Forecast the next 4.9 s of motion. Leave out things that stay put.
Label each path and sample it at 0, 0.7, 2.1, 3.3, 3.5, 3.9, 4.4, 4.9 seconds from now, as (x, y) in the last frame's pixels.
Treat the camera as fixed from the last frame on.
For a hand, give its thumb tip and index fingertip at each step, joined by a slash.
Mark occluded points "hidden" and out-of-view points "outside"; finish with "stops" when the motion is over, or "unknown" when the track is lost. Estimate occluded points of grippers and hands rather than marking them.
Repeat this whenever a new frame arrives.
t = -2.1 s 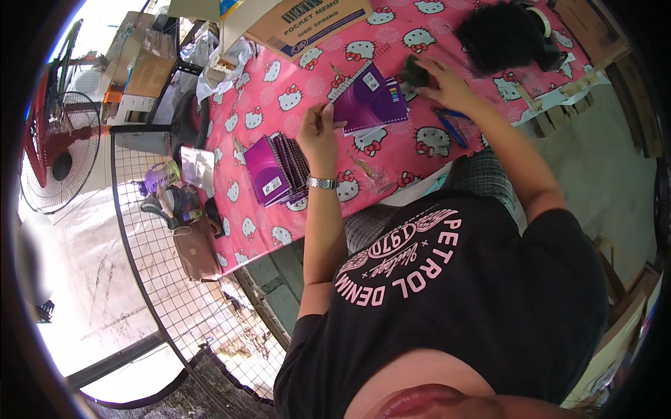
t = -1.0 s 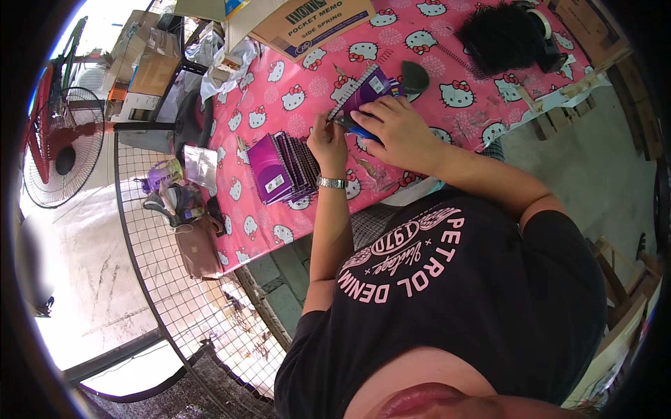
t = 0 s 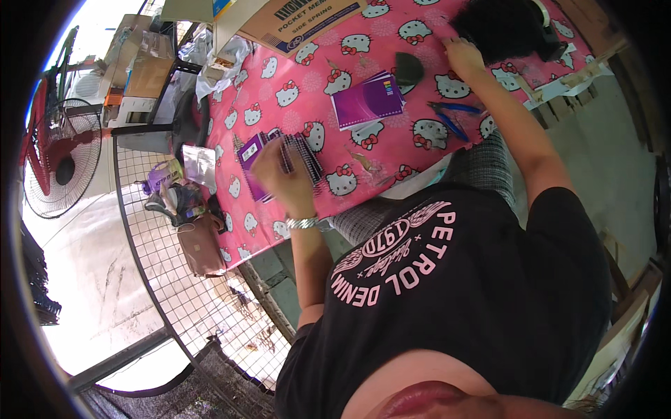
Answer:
dark green rubber pad: (408, 69) (408, 69) (408, 69) (396, 72) (414, 77) (430, 88) stops
left hand: (295, 151)/(282, 142) (355, 98)/(353, 84) (367, 97)/(360, 90) (366, 105)/(360, 92) (362, 103)/(357, 92) (356, 101)/(350, 93) (355, 103)/(351, 97) (352, 109)/(350, 102)
right hand: (446, 51)/(446, 44) (397, 99)/(390, 79) (381, 95)/(374, 80) (404, 84)/(397, 70) (417, 90)/(413, 70) (424, 106)/(427, 81) stops

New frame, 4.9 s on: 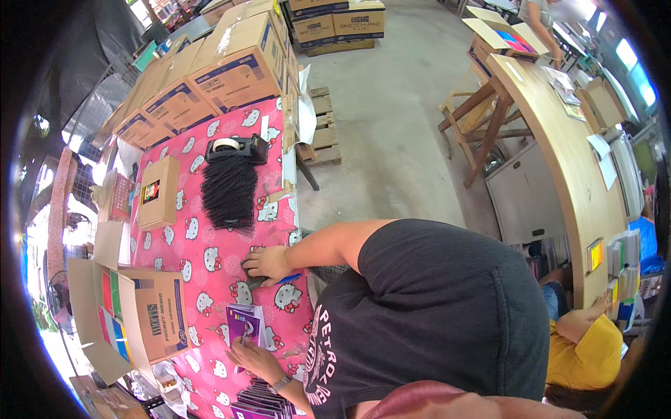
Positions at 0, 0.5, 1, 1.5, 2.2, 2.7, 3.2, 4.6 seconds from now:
dark green rubber pad: (255, 278) (254, 279) (254, 279) (254, 279) (254, 278) (251, 277) (224, 312) (218, 328)
left hand: (244, 341)/(239, 339) (229, 330)/(220, 330) (231, 331)/(222, 330) (232, 334)/(224, 332) (233, 336)/(227, 333) (238, 337)/(227, 340) (245, 323)/(232, 328) (235, 330)/(223, 334)
right hand: (265, 287)/(251, 274) (265, 288)/(250, 274) (265, 289)/(252, 275) (265, 289)/(251, 274) (266, 289)/(252, 274) (260, 285)/(245, 272) (232, 312)/(232, 314) (220, 321)/(221, 321)

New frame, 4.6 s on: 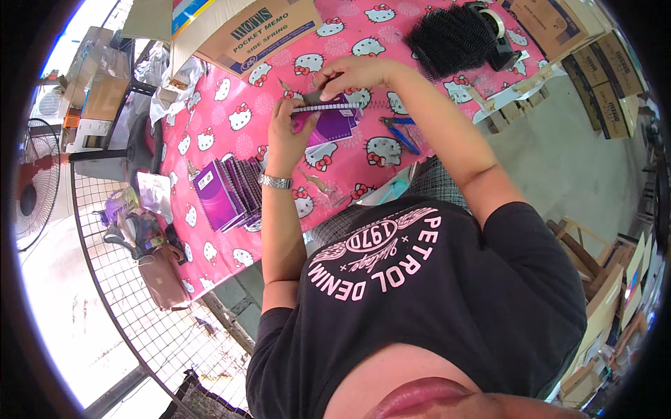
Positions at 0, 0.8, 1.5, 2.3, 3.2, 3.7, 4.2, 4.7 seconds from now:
purple spiral notebook: (321, 113) (322, 117) (318, 102) (307, 103) (217, 192) stops
purple spiral notebook: (335, 128) (335, 128) (335, 128) (335, 128) (335, 128) (329, 113) (334, 112) (338, 112)
blue-handled pliers: (397, 129) (396, 125) (318, 140) (321, 149) (407, 137) stops
dark green rubber pad: (317, 97) (381, 77) stops
left hand: (317, 116)/(303, 105) (295, 122)/(287, 118) (297, 116)/(288, 115) (284, 129)/(281, 117) (312, 142)/(306, 123) (321, 115)/(317, 104) (339, 103)/(319, 102) (341, 106)/(322, 102)
right hand: (325, 95)/(317, 95) (391, 129)/(393, 100) (329, 156)/(315, 123) (316, 148)/(307, 138) (409, 56)/(412, 52) (412, 51)/(413, 46) (352, 97)/(339, 85) (354, 105)/(339, 94)

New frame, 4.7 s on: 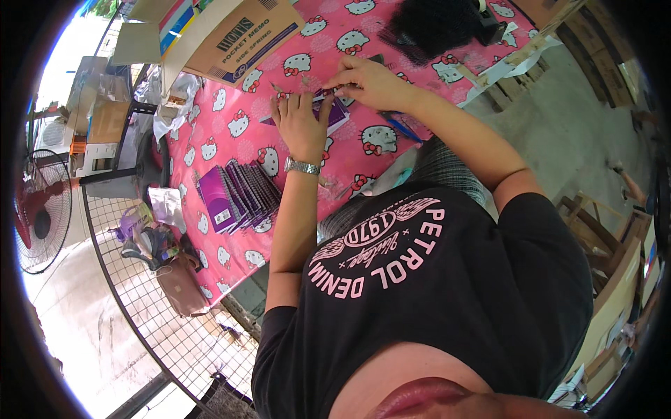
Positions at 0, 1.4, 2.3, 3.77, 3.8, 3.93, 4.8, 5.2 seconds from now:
purple spiral notebook: (317, 104) (321, 108) (314, 108) (301, 106) (302, 105) (309, 105) (318, 96) (320, 91)
blue-handled pliers: (398, 125) (398, 125) (398, 125) (398, 125) (398, 125) (398, 125) (338, 126) (317, 126)
dark green rubber pad: (375, 60) (372, 58) (322, 81) (313, 80) (314, 73) (348, 72) (354, 69) (354, 69)
left hand: (329, 99)/(310, 97) (308, 111)/(299, 103) (313, 109)/(291, 98) (291, 110)/(282, 106) (290, 110)/(281, 105) (287, 111)/(280, 107) (297, 108)/(287, 109) (297, 114)/(291, 110)
right hand: (340, 97)/(325, 88) (341, 85)/(342, 65) (320, 92)/(310, 90) (310, 91)/(308, 86) (317, 86)/(317, 79) (345, 86)/(343, 74) (345, 138)/(336, 109) (324, 136)/(312, 108)

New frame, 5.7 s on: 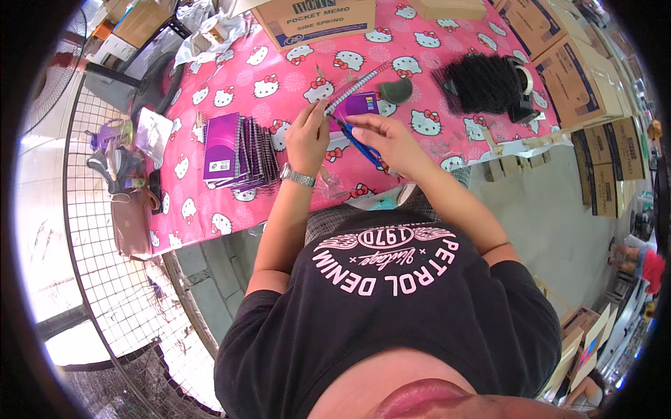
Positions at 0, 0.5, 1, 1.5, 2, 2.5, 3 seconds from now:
purple spiral notebook: (351, 91) (214, 148) (218, 139) (218, 139) hidden hidden hidden
purple spiral notebook: (360, 106) (360, 106) (360, 106) (369, 111) (370, 111) stops
blue-handled pliers: (360, 141) (413, 149) (413, 149) (413, 149) (413, 149) (413, 149) hidden
left hand: (322, 116)/(321, 101) (201, 166)/(192, 165) (260, 137)/(252, 125) (349, 125)/(354, 111) (342, 96)/(347, 86) (363, 97)/(350, 86) (363, 95)/(351, 90)
right hand: (354, 138)/(349, 123) (419, 118)/(425, 108) (445, 87)/(446, 82) (423, 119)/(421, 110) (406, 112)/(406, 100) (406, 115)/(403, 102) (373, 96)/(369, 88)

